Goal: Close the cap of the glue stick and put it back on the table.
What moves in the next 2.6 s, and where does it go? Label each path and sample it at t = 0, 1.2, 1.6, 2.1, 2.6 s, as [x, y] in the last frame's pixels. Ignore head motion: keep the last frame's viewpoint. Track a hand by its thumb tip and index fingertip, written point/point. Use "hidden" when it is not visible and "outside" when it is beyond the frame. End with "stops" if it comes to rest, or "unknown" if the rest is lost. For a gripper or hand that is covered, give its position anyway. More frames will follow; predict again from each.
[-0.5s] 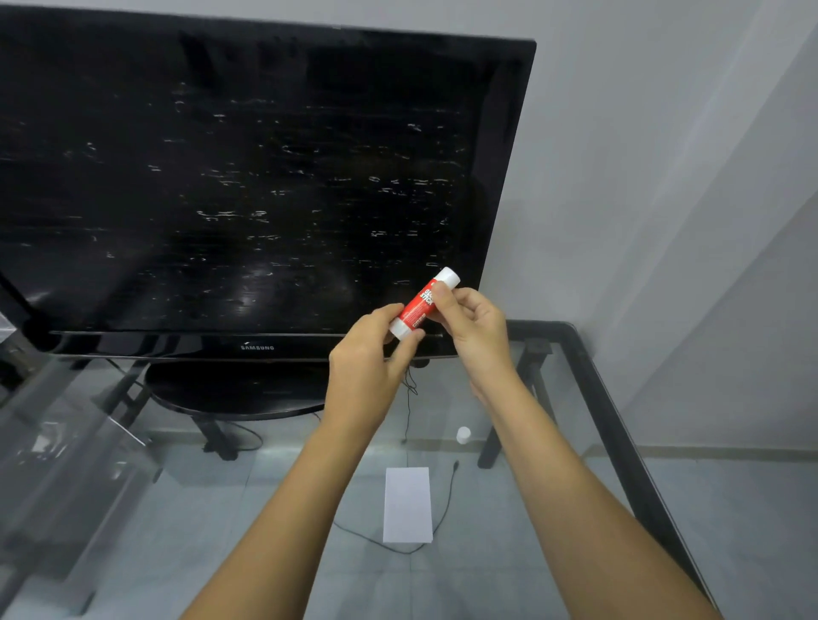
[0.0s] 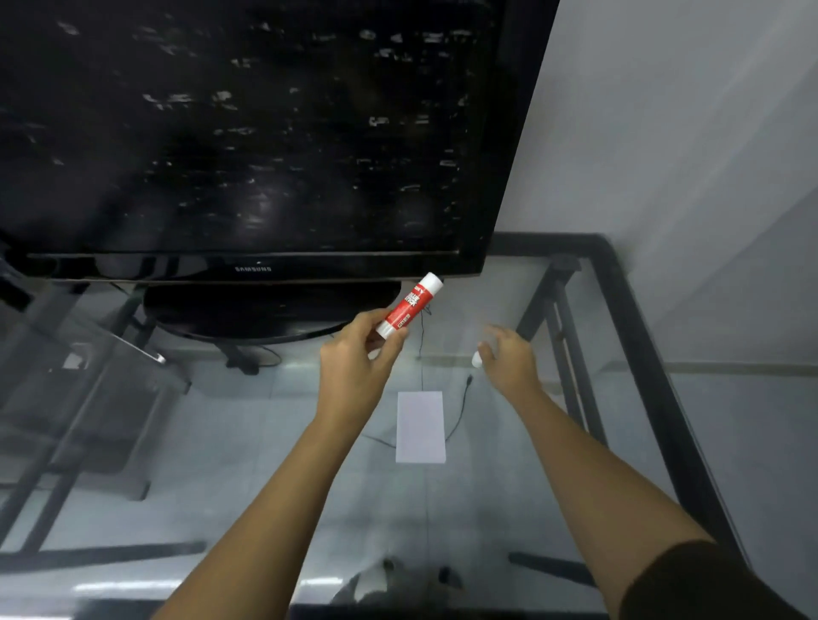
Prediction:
red and white glue stick: [409, 307] [447, 335] [436, 336] [441, 328] [464, 356]
white glue stick cap: [477, 359] [493, 319] [468, 320] [474, 310] [470, 344]
left hand: [404, 334]/[390, 314] [437, 360]/[427, 331] [422, 360]/[415, 330] [432, 348]/[424, 322] [388, 382]/[379, 355]
right hand: [484, 345]/[486, 328] [493, 327]/[491, 308] [470, 331]/[466, 308] [450, 325]/[445, 312] [457, 356]/[461, 349]

